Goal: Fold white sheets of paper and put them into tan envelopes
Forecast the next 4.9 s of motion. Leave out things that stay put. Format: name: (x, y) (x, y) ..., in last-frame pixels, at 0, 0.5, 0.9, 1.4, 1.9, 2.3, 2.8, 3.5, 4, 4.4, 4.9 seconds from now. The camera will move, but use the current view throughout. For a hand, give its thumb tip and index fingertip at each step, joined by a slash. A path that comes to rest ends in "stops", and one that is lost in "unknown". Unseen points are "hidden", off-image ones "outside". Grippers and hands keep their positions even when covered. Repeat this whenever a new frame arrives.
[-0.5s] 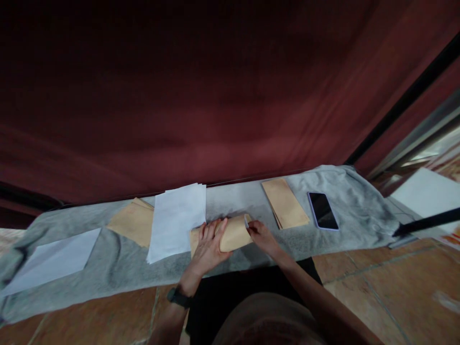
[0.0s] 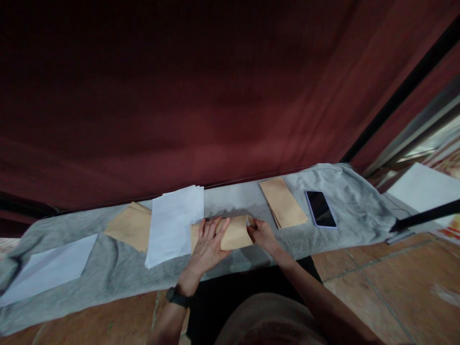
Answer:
tan envelope: (223, 235) (227, 220) (226, 220) (235, 217) stops
left hand: (228, 247)/(228, 219) (221, 238)/(200, 226) (238, 236)/(231, 232) (226, 231)/(225, 218) (242, 215)/(243, 204) (246, 213)/(248, 201) (247, 233)/(248, 221) (241, 248)/(246, 233) (238, 248)/(243, 237) (231, 246)/(240, 237) (240, 262)/(241, 244)
right hand: (247, 228)/(247, 229) (249, 222)/(247, 226) (248, 224)/(245, 225) (257, 228)/(254, 222) (247, 235)/(241, 226) (249, 233)/(242, 228) (242, 217)/(236, 210) (243, 222)/(238, 211) (249, 245)/(241, 233) (250, 242)/(241, 233) (246, 261)/(238, 244)

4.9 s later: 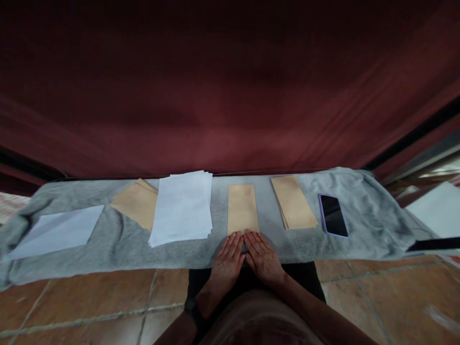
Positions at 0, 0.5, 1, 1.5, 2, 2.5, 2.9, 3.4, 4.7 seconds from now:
left hand: (242, 255)/(245, 237) (239, 255)/(236, 234) (252, 230)/(253, 214) (256, 203)/(256, 192) (254, 222)/(258, 212) (257, 250)/(256, 229) (253, 260)/(254, 234) (253, 261)/(256, 238) (250, 259)/(249, 234)
right hand: (248, 254)/(243, 237) (256, 252)/(251, 235) (256, 252)/(252, 236) (257, 251)/(252, 235) (257, 252)/(252, 235) (256, 252)/(252, 235) (256, 250)/(252, 234) (252, 208)/(249, 197) (250, 256)/(250, 237)

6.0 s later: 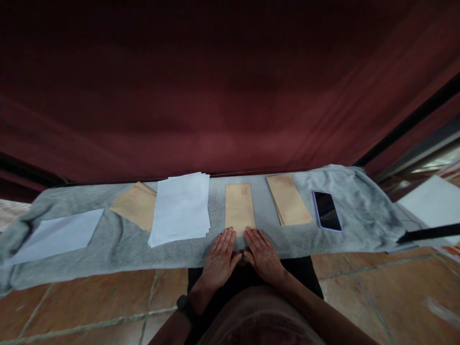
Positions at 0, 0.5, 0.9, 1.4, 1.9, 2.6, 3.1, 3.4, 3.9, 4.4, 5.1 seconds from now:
tan envelope: (239, 209) (239, 209) (239, 209) (239, 209) (239, 209) (239, 209) (239, 208) (247, 198) (246, 208) stops
left hand: (238, 254)/(237, 233) (251, 227)/(251, 212) (253, 203)/(252, 192) (252, 210)/(253, 199) (250, 233)/(253, 220) (233, 240)/(229, 224) (232, 229)/(221, 213) (241, 221)/(236, 210) (237, 230)/(235, 218) (242, 225)/(242, 213) (252, 201)/(255, 191)
right hand: (245, 252)/(243, 235) (247, 252)/(246, 236) (248, 252)/(245, 234) (247, 252)/(245, 234) (247, 253)/(246, 237) (251, 249)/(250, 233) (248, 241)/(247, 228) (253, 225)/(248, 222) (248, 235)/(246, 239) (253, 248)/(245, 235) (254, 247)/(246, 235)

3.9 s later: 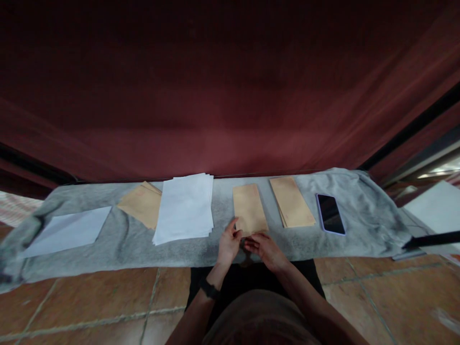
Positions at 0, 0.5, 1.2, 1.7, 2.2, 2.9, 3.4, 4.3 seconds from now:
left hand: (240, 231)/(238, 219) (245, 226)/(245, 214) (255, 202)/(258, 192) (256, 217)/(259, 206) (257, 237)/(261, 222) (256, 266)/(256, 240) (255, 267)/(251, 241) (243, 259)/(241, 238)
right hand: (251, 235)/(249, 239) (256, 249)/(248, 235) (257, 248)/(249, 236) (258, 248)/(249, 236) (262, 249)/(252, 240) (247, 241)/(241, 231) (247, 245)/(246, 226) (256, 246)/(255, 228)

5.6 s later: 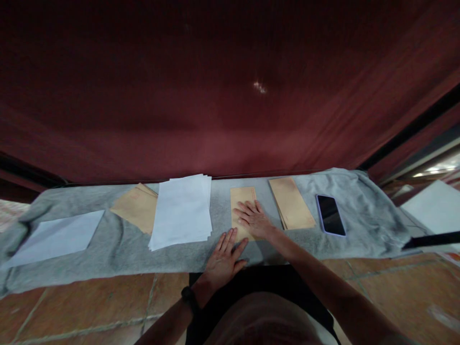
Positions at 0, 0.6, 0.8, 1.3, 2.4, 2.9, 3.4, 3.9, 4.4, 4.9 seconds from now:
left hand: (245, 262)/(247, 241) (245, 262)/(248, 241) (245, 261)/(248, 241) (245, 261)/(247, 241) (245, 261)/(247, 241) (245, 257)/(246, 238) (252, 216)/(252, 204) (256, 209)/(257, 197) (256, 244)/(259, 227) (247, 262)/(248, 238)
right hand: (241, 221)/(234, 212) (237, 205)/(234, 196) (235, 206)/(233, 196) (235, 219)/(231, 210) (246, 207)/(246, 195) (249, 236)/(247, 220) (256, 250)/(248, 240) (258, 248)/(250, 241) (259, 250)/(251, 242) (266, 251)/(256, 239)

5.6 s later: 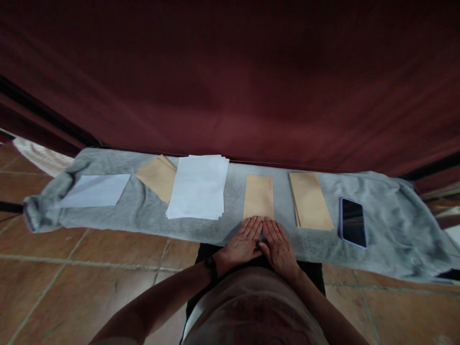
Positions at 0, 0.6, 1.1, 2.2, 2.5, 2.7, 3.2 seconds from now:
left hand: (265, 250)/(263, 225) (259, 253)/(257, 224) (250, 247)/(249, 222) (271, 217)/(270, 199) (272, 205)/(271, 189) (273, 202)/(272, 188) (271, 209)/(273, 196)

